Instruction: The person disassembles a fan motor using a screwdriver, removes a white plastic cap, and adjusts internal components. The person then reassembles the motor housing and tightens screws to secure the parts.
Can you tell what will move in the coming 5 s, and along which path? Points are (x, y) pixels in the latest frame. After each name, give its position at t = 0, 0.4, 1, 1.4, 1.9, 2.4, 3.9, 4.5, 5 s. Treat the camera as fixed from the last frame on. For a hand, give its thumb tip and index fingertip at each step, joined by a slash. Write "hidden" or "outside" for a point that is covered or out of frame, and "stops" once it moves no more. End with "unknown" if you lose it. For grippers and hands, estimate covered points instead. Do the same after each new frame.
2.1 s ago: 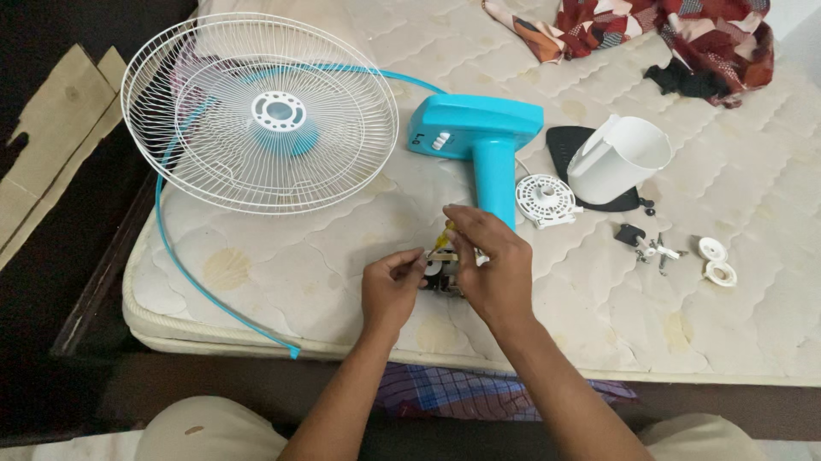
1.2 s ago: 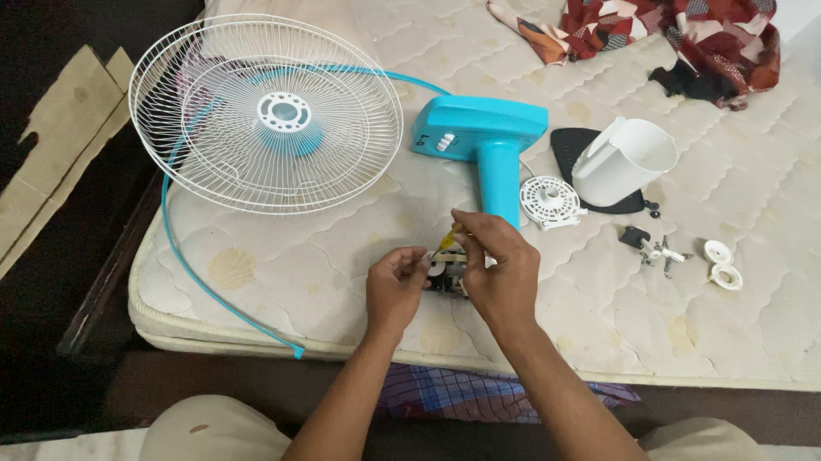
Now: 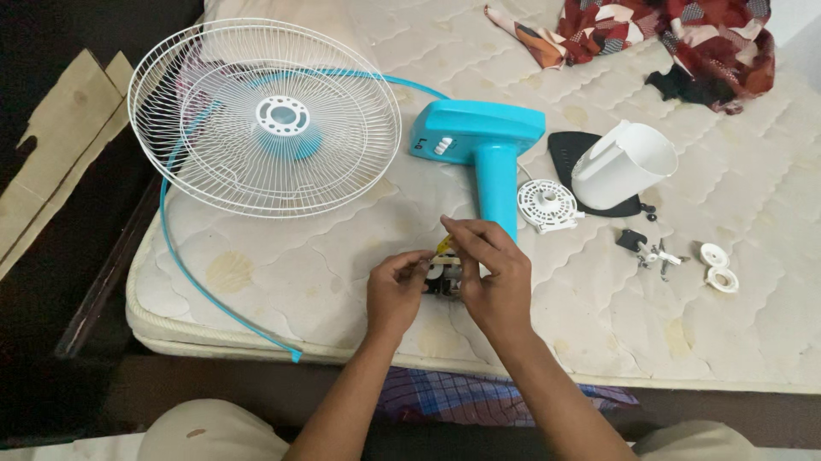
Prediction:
yellow-handled screwdriver: (444, 246) (492, 269) (551, 318) (507, 331) (500, 336) (515, 333) (547, 343) stops
fan motor with white bracket: (446, 278) (460, 280) stops
small metal screw: hidden (423, 265) (425, 265) (426, 265) (427, 265) (412, 264) (518, 331) stops
left hand: (426, 263)/(432, 253) (430, 270)/(431, 257) (432, 269)/(430, 261) (431, 272)/(421, 260) (425, 269)/(421, 261) (418, 270)/(414, 260) (525, 335)/(521, 327) (515, 333)/(513, 327) (520, 334)/(518, 337)
right hand: (462, 246)/(443, 216) (521, 269)/(531, 237) (585, 322)/(590, 301) (529, 320)/(533, 300) (519, 325)/(521, 305) (534, 317)/(530, 303) (521, 334)/(520, 336) stops

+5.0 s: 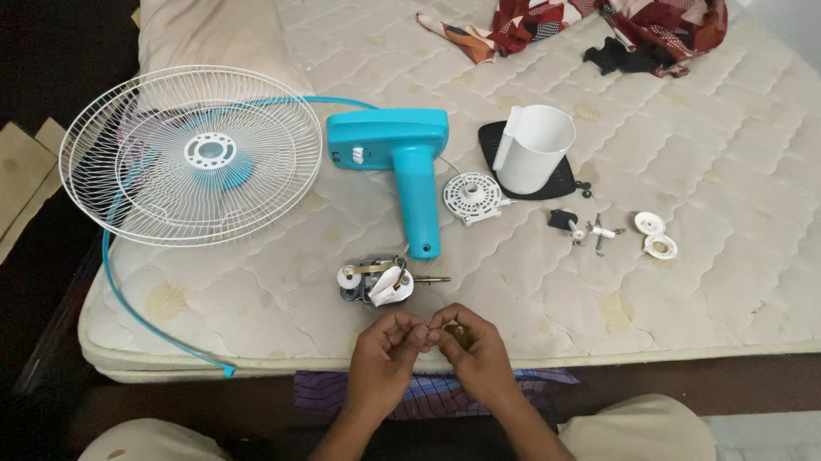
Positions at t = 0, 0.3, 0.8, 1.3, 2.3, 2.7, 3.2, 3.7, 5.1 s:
yellow-handled screwdriver: (458, 334) (492, 331) (596, 281) (591, 280) (590, 278) (591, 279) (591, 277) (589, 277) (560, 292)
small black plastic block: (562, 219) (562, 219) (562, 219) (562, 219) (562, 198) (565, 197) (566, 194) (562, 190) (576, 221)
left hand: (426, 330)/(427, 333) (437, 322)/(435, 321) (565, 252)/(564, 251) (563, 241)/(564, 243) (560, 227)/(568, 226) (561, 235)/(575, 222) (560, 226)/(577, 210) (565, 232)/(593, 202) (383, 310)/(382, 285)
right hand: (429, 334)/(431, 329) (465, 344)/(463, 331) (570, 275)/(582, 262) (566, 271)/(577, 259) (563, 272)/(575, 261) (563, 271)/(574, 261) (564, 269)/(575, 260) (562, 271)/(574, 262) (556, 268)/(549, 262)

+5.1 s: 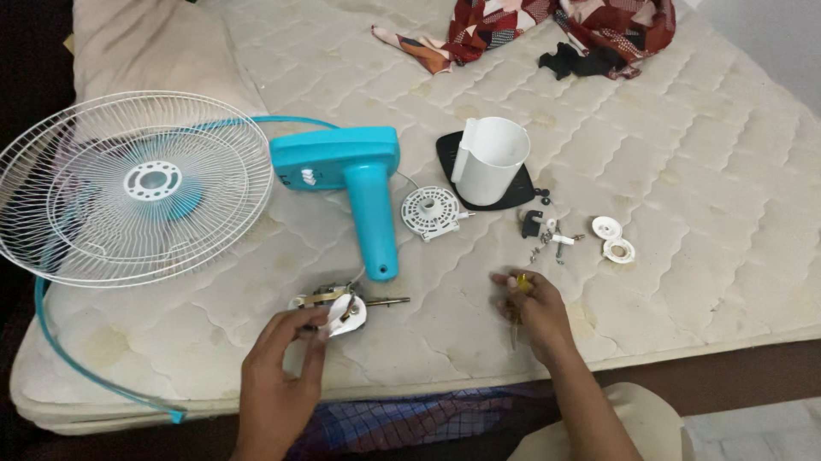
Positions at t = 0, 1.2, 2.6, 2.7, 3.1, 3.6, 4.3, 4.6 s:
yellow-handled screwdriver: (517, 305) (444, 352) (431, 367) stops
flat brass link arm: (322, 297) (322, 297) (310, 305) (309, 305) (306, 304) (292, 304) (278, 293) (279, 289)
left hand: (321, 340)/(319, 313) (309, 333)/(291, 295) (305, 327)/(289, 298) (304, 326)/(292, 298) (292, 318)/(289, 302) (285, 309)/(283, 307) (277, 303)/(278, 298) (283, 304)/(282, 296)
right hand: (512, 281)/(506, 275) (443, 317)/(428, 321) (424, 333)/(411, 342) stops

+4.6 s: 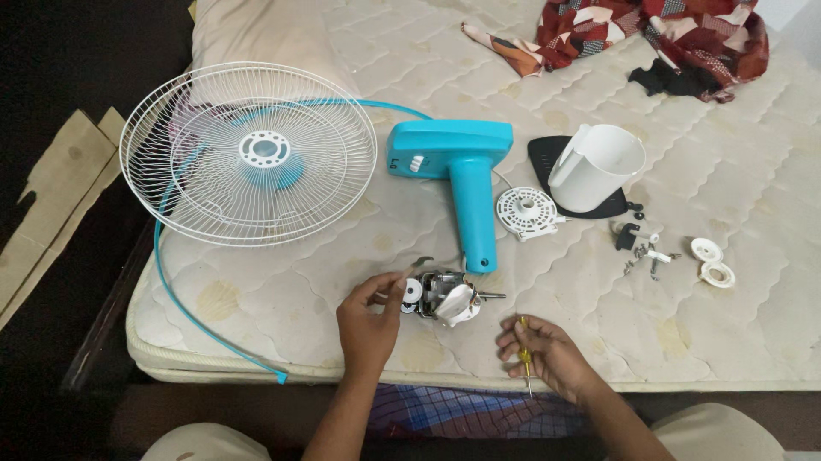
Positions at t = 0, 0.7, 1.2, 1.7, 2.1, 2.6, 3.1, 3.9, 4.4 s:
yellow-handled screwdriver: (525, 355) (525, 354) (523, 354) (523, 354) (522, 355) (535, 325) (471, 307) (491, 307) (497, 307)
small white plastic disc: (410, 291) (410, 291) (411, 290) (409, 290) (409, 290) (391, 276) (369, 273) stops
left hand: (402, 282)/(397, 275) (378, 286)/(376, 274) (407, 290)/(403, 286) (401, 287)/(405, 278) (409, 289)/(406, 276) (390, 279)/(385, 267) (371, 283)/(360, 271) (415, 311)/(409, 289) (417, 314)/(402, 286)
right hand: (520, 322)/(503, 328) (520, 323)/(503, 328) (519, 325)/(501, 330) (518, 323)/(501, 328) (516, 323)/(501, 329) (553, 281)/(533, 295) (469, 319)/(461, 295) (490, 323)/(485, 298) (486, 323)/(488, 304)

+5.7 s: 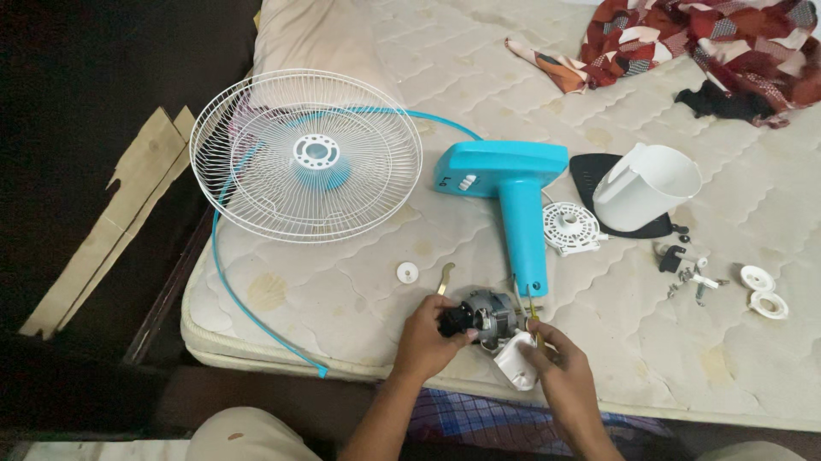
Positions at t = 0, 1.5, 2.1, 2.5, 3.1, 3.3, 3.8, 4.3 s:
yellow-handled screwdriver: (538, 333) (562, 323) (532, 341) (532, 321) (528, 304) (528, 323) (550, 359) (522, 337)
fan motor with white bracket: (486, 320) (473, 300) (468, 301) (473, 298) (483, 293) (484, 302) (490, 298) (477, 297)
turquoise fan base: (514, 187) (505, 147) stops
left hand: (475, 335)/(455, 306) (486, 337)/(465, 332) (493, 346)/(452, 314) (498, 340)/(446, 305) (519, 335)/(470, 307) (522, 347)/(470, 317) (506, 372)/(485, 350) (464, 336)/(468, 331)
right hand: (525, 347)/(528, 325) (553, 343)/(551, 328) (530, 366)/(530, 335) (527, 337)/(520, 314) (525, 322)/(520, 300) (533, 333)/(521, 329) (567, 367)/(546, 367) (529, 347)/(519, 347)

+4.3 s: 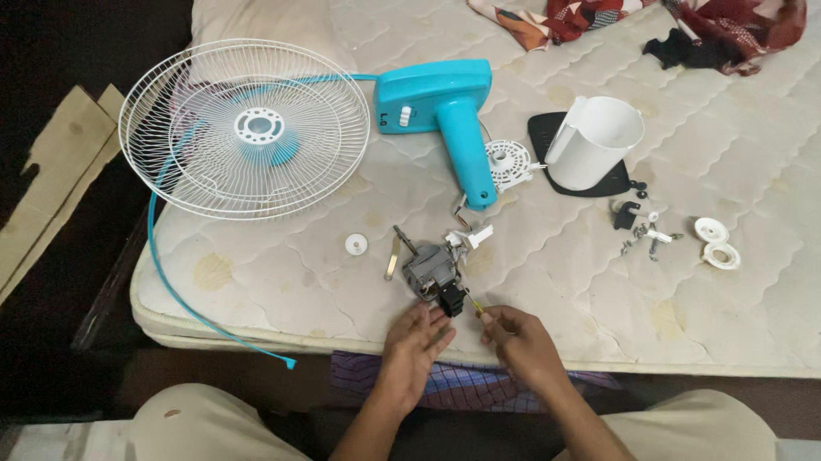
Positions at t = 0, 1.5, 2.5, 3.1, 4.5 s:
left hand: (421, 312)/(429, 307) (428, 313)/(437, 303) (421, 296)/(440, 307) stops
right hand: (485, 319)/(478, 320) (491, 311)/(478, 322) (484, 311)/(470, 325) (487, 309)/(470, 320) (468, 314)/(454, 323)

